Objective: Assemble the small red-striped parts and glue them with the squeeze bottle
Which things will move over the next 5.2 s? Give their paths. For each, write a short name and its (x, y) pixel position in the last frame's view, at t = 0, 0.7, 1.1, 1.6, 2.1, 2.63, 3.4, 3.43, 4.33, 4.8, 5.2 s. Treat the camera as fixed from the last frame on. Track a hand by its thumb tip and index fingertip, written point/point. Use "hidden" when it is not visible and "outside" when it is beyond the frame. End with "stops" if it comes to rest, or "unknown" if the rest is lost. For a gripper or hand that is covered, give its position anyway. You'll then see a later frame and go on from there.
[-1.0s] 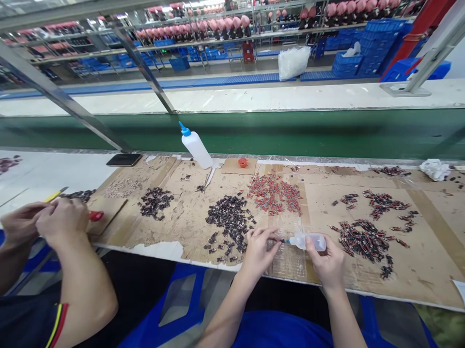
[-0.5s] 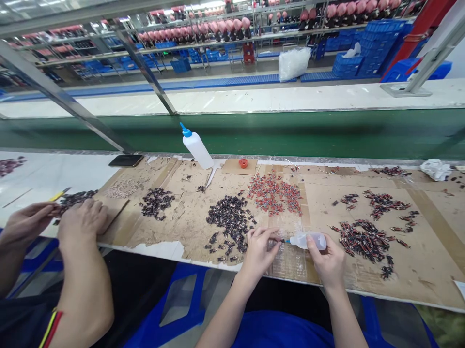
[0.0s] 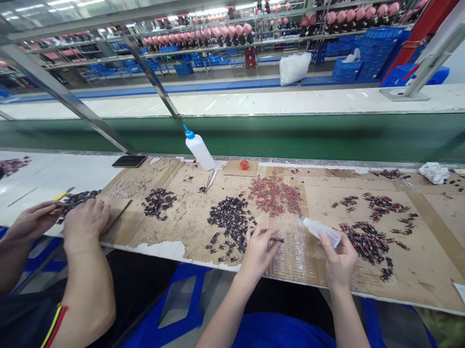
small clear squeeze bottle with blue tip: (320, 231) (318, 227) (318, 227) (318, 227) (318, 227) (318, 227) (318, 227) (318, 227) (320, 231) (320, 237) (309, 241)
small black part: (281, 241) (281, 240) (281, 240) (281, 239) (286, 240) (288, 242) (292, 246) (292, 245) hidden hidden hidden
small red-striped part: hidden hidden (278, 226) (284, 238) (289, 239) (291, 240) (293, 245) (293, 245) hidden hidden hidden
small black part: hidden hidden hidden hidden hidden hidden hidden hidden (265, 225) (282, 239) (281, 239)
left hand: (276, 243)/(279, 231) (263, 210)/(266, 211) (273, 224)/(278, 227) (275, 241)/(281, 238) (280, 241)/(289, 240) (287, 243)/(291, 241) (289, 248)/(289, 245) (290, 248)/(289, 245) (263, 226)/(267, 228) (279, 241)/(283, 237) (277, 242)/(282, 235)
right hand: (318, 233)/(323, 234) (313, 237)/(338, 225) (289, 240)/(289, 234) (294, 242)/(290, 243) (292, 243)/(288, 243) (293, 244)/(289, 243) (293, 248)/(294, 239) (293, 248)/(294, 239) (310, 232)/(320, 229) (317, 238)/(318, 238) (306, 236)/(307, 244)

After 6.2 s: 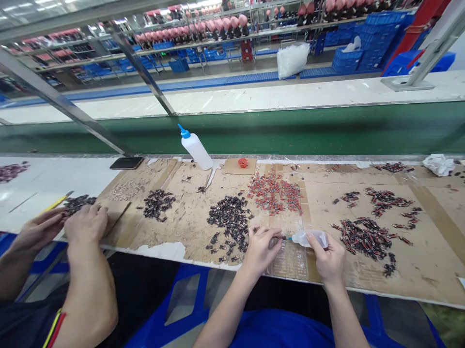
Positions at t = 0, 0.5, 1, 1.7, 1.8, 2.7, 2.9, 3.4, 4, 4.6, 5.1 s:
small clear squeeze bottle with blue tip: (310, 239) (323, 225) (326, 229) (326, 229) (326, 229) (326, 229) (326, 229) (326, 229) (328, 233) (327, 240) (313, 241)
small black part: (283, 237) (283, 238) (283, 238) (284, 238) (285, 237) (291, 239) (290, 241) (313, 250) hidden hidden hidden
small red-striped part: hidden hidden hidden (285, 234) (288, 235) (293, 238) (292, 239) (316, 249) hidden hidden hidden
left hand: (279, 240)/(283, 233) (272, 223)/(277, 223) (268, 216)/(273, 218) (280, 240)/(285, 237) (280, 239)/(285, 238) (287, 242)/(291, 240) (286, 243)/(291, 241) (306, 251)/(309, 240) (257, 228)/(263, 231) (284, 246)/(286, 240) (281, 242)/(284, 239)
right hand: (308, 233)/(309, 242) (315, 229)/(334, 231) (311, 240)/(337, 235) (294, 237)/(293, 236) (294, 239)/(293, 236) (293, 242)/(291, 241) (293, 245)/(290, 244) (320, 255)/(315, 252) (316, 233)/(327, 230) (329, 237)/(329, 236) (312, 236)/(312, 242)

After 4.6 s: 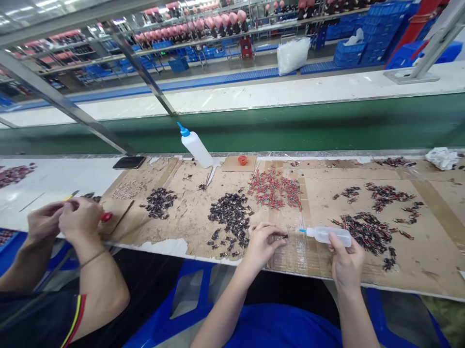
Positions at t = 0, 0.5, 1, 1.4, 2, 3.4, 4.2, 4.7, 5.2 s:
small clear squeeze bottle with blue tip: (327, 235) (313, 236) (313, 236) (311, 236) (327, 223) stops
small red-striped part: hidden hidden hidden hidden hidden (287, 233) (293, 238) (293, 241) hidden
left hand: (284, 241)/(286, 236) (281, 238)/(284, 235) (282, 237)/(285, 235) (282, 238)/(284, 235) (273, 219)/(276, 218) (281, 236)/(288, 235) (285, 239)/(293, 242) (288, 244)/(293, 242) (256, 216)/(259, 210)
right hand: (329, 231)/(329, 231) (311, 231)/(312, 237) (312, 230)/(312, 238) (309, 231)/(311, 239) (317, 226)/(342, 229) (303, 237)/(298, 233) (292, 242)/(292, 236) (294, 245)/(291, 239) (344, 238)/(350, 230)

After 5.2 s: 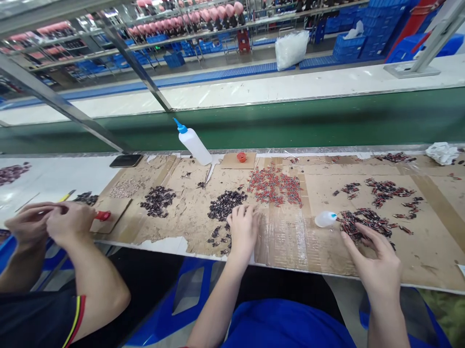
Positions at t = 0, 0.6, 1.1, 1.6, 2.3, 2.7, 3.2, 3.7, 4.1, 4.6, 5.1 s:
small clear squeeze bottle with blue tip: (325, 219) (330, 227) (338, 232) (314, 231) (313, 231) (313, 231) (321, 215) (322, 223) stops
left hand: (257, 214)/(259, 208) (283, 229)/(288, 232) (278, 233)/(284, 233) (280, 235)/(286, 235) (280, 235)/(285, 235) (280, 235)/(285, 235) (267, 216)/(271, 216) (263, 200)/(265, 203) (264, 199)/(264, 202) (254, 199)/(257, 198) (277, 228)/(277, 207)
right hand: (344, 235)/(350, 227) (318, 231)/(328, 230) (343, 227)/(337, 229) (310, 226)/(311, 231) (311, 226)/(311, 232) (311, 226)/(311, 232) (311, 221)/(330, 217) (319, 233)/(351, 227) (320, 240)/(338, 239) (294, 239)/(296, 234) (301, 238)/(302, 234)

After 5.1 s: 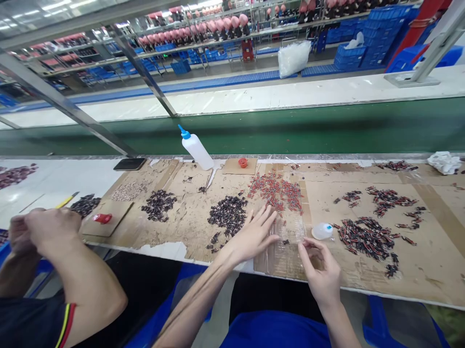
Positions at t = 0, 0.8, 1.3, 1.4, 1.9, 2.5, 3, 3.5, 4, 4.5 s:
small clear squeeze bottle with blue tip: (322, 231) (322, 231) (322, 231) (322, 231) (322, 231) (322, 231) (322, 231) (322, 231) (326, 236) (319, 243)
small black part: (286, 242) (286, 242) (287, 242) (287, 243) (289, 243) (290, 248) (294, 254) hidden hidden hidden
small red-striped part: hidden (289, 232) (292, 253) (293, 252) (292, 242) (292, 246) (296, 253) hidden hidden hidden
small black part: hidden hidden hidden hidden hidden hidden hidden hidden (271, 232) (283, 244)
left hand: (277, 235)/(277, 213) (285, 228)/(287, 233) (291, 253)/(294, 256) (291, 254)/(294, 242) (282, 242)/(289, 244) (286, 252)/(292, 248) (293, 255)/(296, 253) (253, 221)/(256, 220) (265, 232)/(270, 233) (280, 248)/(284, 242)
right hand: (301, 246)/(302, 242) (298, 244)/(293, 238) (292, 252)/(290, 252) (295, 249)/(293, 249) (293, 246)/(290, 244) (293, 253)/(289, 252) (299, 258)/(299, 245) unknown

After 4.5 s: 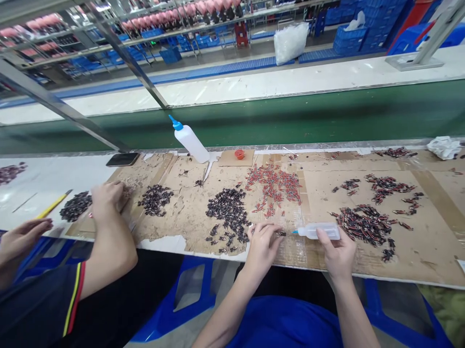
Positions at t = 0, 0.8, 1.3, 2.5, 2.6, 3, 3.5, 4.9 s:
small clear squeeze bottle with blue tip: (318, 232) (311, 233) (318, 231) (320, 221) stops
small black part: (283, 234) (283, 234) (283, 234) (282, 234) (284, 234) (285, 235) (288, 236) (312, 243)
small red-striped part: hidden hidden hidden hidden (287, 231) (288, 233) (290, 234) (315, 242)
left hand: (279, 238)/(283, 232) (279, 236)/(283, 232) (279, 237)/(283, 233) (275, 225)/(279, 227) (280, 231)/(284, 234) (277, 235)/(283, 235) (283, 237)/(290, 237) (305, 244)/(308, 235)
right hand: (317, 228)/(316, 230) (308, 228)/(310, 236) (316, 226)/(318, 232) (294, 238)/(293, 233) (292, 238)/(289, 235) (292, 237)/(289, 237) (291, 238)/(290, 238) (321, 245)/(316, 243)

